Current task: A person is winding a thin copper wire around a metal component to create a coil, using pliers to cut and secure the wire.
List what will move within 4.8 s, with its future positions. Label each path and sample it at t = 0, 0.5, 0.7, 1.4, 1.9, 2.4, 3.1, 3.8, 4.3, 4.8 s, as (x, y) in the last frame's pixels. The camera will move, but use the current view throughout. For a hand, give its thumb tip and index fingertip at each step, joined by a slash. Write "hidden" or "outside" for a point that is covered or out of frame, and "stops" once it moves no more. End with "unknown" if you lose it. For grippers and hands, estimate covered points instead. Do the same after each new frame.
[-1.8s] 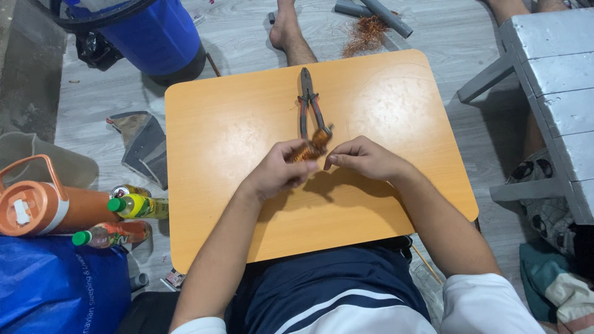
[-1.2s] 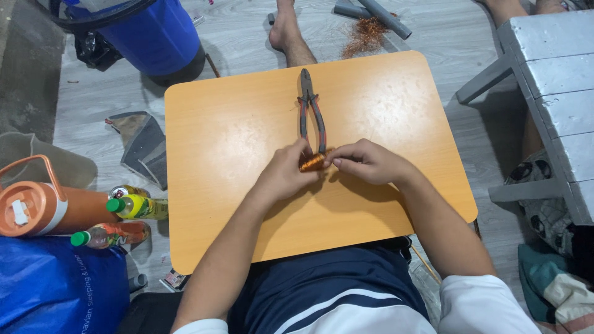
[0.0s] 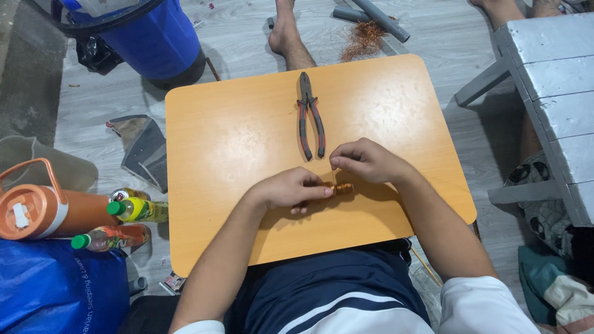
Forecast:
copper wire coil on a metal core: (327, 189) (307, 147) (312, 161) (312, 151) (313, 149) (329, 183) (315, 154) (322, 182) (316, 162) (322, 161)
left hand: (329, 194)/(324, 200) (304, 135)/(314, 148) (310, 150)/(319, 167) (312, 142)/(315, 155) (317, 155)/(316, 147) (327, 195)/(327, 177) (311, 145)/(310, 147) (327, 195)/(321, 184) (322, 170)/(321, 150) (317, 168)/(327, 146)
right hand: (333, 160)/(328, 166) (336, 150)/(332, 155) (336, 155)/(331, 161) (338, 169)/(323, 170) (332, 160)/(329, 171) (332, 166)/(331, 175) (336, 164)/(326, 171) (341, 164)/(345, 176) (333, 166)/(332, 173) (336, 167)/(330, 173)

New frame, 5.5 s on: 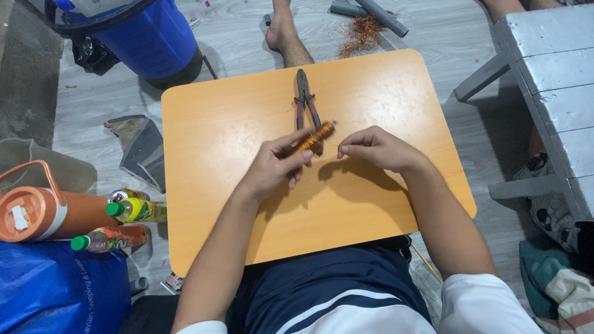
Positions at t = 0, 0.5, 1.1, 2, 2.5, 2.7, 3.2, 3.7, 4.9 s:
copper wire coil on a metal core: (311, 143) (309, 142) (309, 155) (310, 159) (273, 121) (288, 131) (297, 141) (278, 125) (266, 117)
left hand: (311, 157)/(313, 129) (310, 155)/(312, 127) (309, 167)/(317, 139) (311, 174)/(320, 145) (282, 131)/(272, 102) (295, 143)/(291, 114) (302, 154)/(304, 124) (287, 135)/(278, 105) (275, 127)/(263, 99)
right hand: (346, 149)/(337, 152) (361, 119)/(348, 116) (389, 97)/(382, 85) (387, 101)/(387, 78) (363, 178)/(367, 183) (387, 178)/(385, 178) (392, 104)/(400, 69) (364, 169)/(370, 175) (382, 182)/(400, 182)

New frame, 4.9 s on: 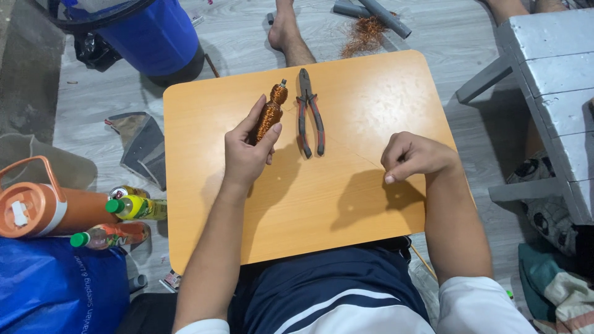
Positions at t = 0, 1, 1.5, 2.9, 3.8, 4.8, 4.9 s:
copper wire coil on a metal core: (269, 117) (304, 142) (327, 191) (309, 143) (272, 118) (258, 129) (273, 142)
left hand: (277, 127)/(266, 99) (305, 149)/(307, 133) (326, 196)/(336, 182) (316, 154)/(319, 126) (275, 128)/(267, 99) (252, 131)/(250, 93) (265, 149)/(277, 109)
right hand: (384, 183)/(401, 184) (390, 152)/(395, 161) (344, 155)/(348, 163) (323, 146)/(326, 142) (341, 123)/(338, 121) (362, 118)/(362, 131) (363, 116)/(362, 130)

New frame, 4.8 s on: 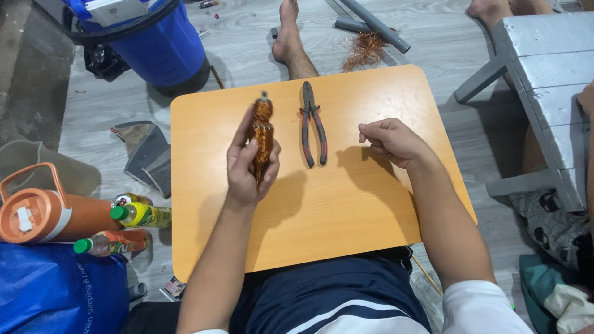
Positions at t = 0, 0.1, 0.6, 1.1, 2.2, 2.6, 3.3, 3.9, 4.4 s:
copper wire coil on a metal core: (262, 137) (275, 150) (325, 195) (292, 147) (276, 148) (308, 170) (289, 151) (303, 153) (320, 174)
left hand: (256, 140)/(254, 104) (268, 157)/(280, 118) (324, 201)/(339, 190) (290, 148)/(296, 123) (267, 145)/(280, 130) (300, 165)/(324, 163) (285, 147)/(303, 144) (302, 153)/(300, 154) (320, 188)/(320, 173)
right hand: (362, 128)/(362, 141) (363, 127)/(362, 140) (410, 121)/(396, 134) (381, 212)/(365, 215) (372, 168)/(369, 177) (343, 149)/(340, 148) (331, 145)/(342, 163) (331, 162)/(321, 171) (328, 171)/(326, 177)

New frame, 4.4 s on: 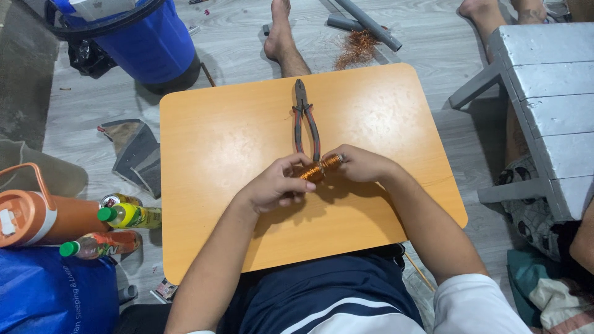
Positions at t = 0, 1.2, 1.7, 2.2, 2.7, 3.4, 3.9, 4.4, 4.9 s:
copper wire coil on a metal core: (315, 173) (309, 157) (304, 152) (300, 141) (299, 141) (298, 141) (298, 142) (307, 164) (317, 180)
left hand: (315, 187)/(314, 171) (319, 172)/(304, 155) (313, 166)/(298, 150) (305, 151)/(295, 132) (302, 147)/(295, 132) (299, 142)/(294, 137) (294, 139)/(292, 141) (301, 149)/(307, 155) (316, 165)/(314, 175)
right hand: (322, 169)/(320, 176) (316, 175)/(318, 188) (317, 176)/(333, 191) (328, 157)/(319, 165) (316, 154)/(308, 149) (315, 154)/(306, 148) (312, 164)/(304, 157) (310, 174)/(315, 187) (324, 176)/(325, 183)

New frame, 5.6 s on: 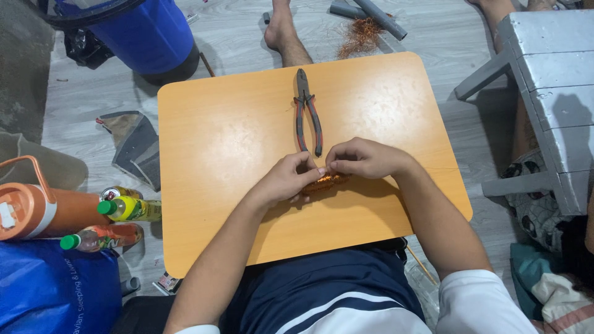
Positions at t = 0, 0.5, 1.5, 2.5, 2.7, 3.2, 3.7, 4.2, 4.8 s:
copper wire coil on a metal core: (321, 182) (315, 159) (308, 144) (294, 136) (296, 140) (301, 143) (306, 147) (303, 150) (285, 143)
small dark metal piece: hidden hidden hidden (457, 150) (457, 150) (457, 150) (457, 150) (457, 150) (440, 135)
left hand: (324, 172)/(318, 177) (310, 145)/(311, 150) (301, 137)/(307, 128) (289, 127)/(296, 133) (286, 126)/(299, 129) (303, 136)/(305, 135) (295, 134)/(308, 137) (324, 153)/(316, 147) (305, 146)/(297, 140)
right hand: (331, 166)/(328, 173) (329, 171)/(318, 175) (326, 155)/(336, 170) (322, 142)/(331, 151) (321, 143)/(330, 151) (321, 146)/(328, 152) (322, 150)/(326, 152) (342, 163)/(340, 154) (445, 137)/(438, 135)

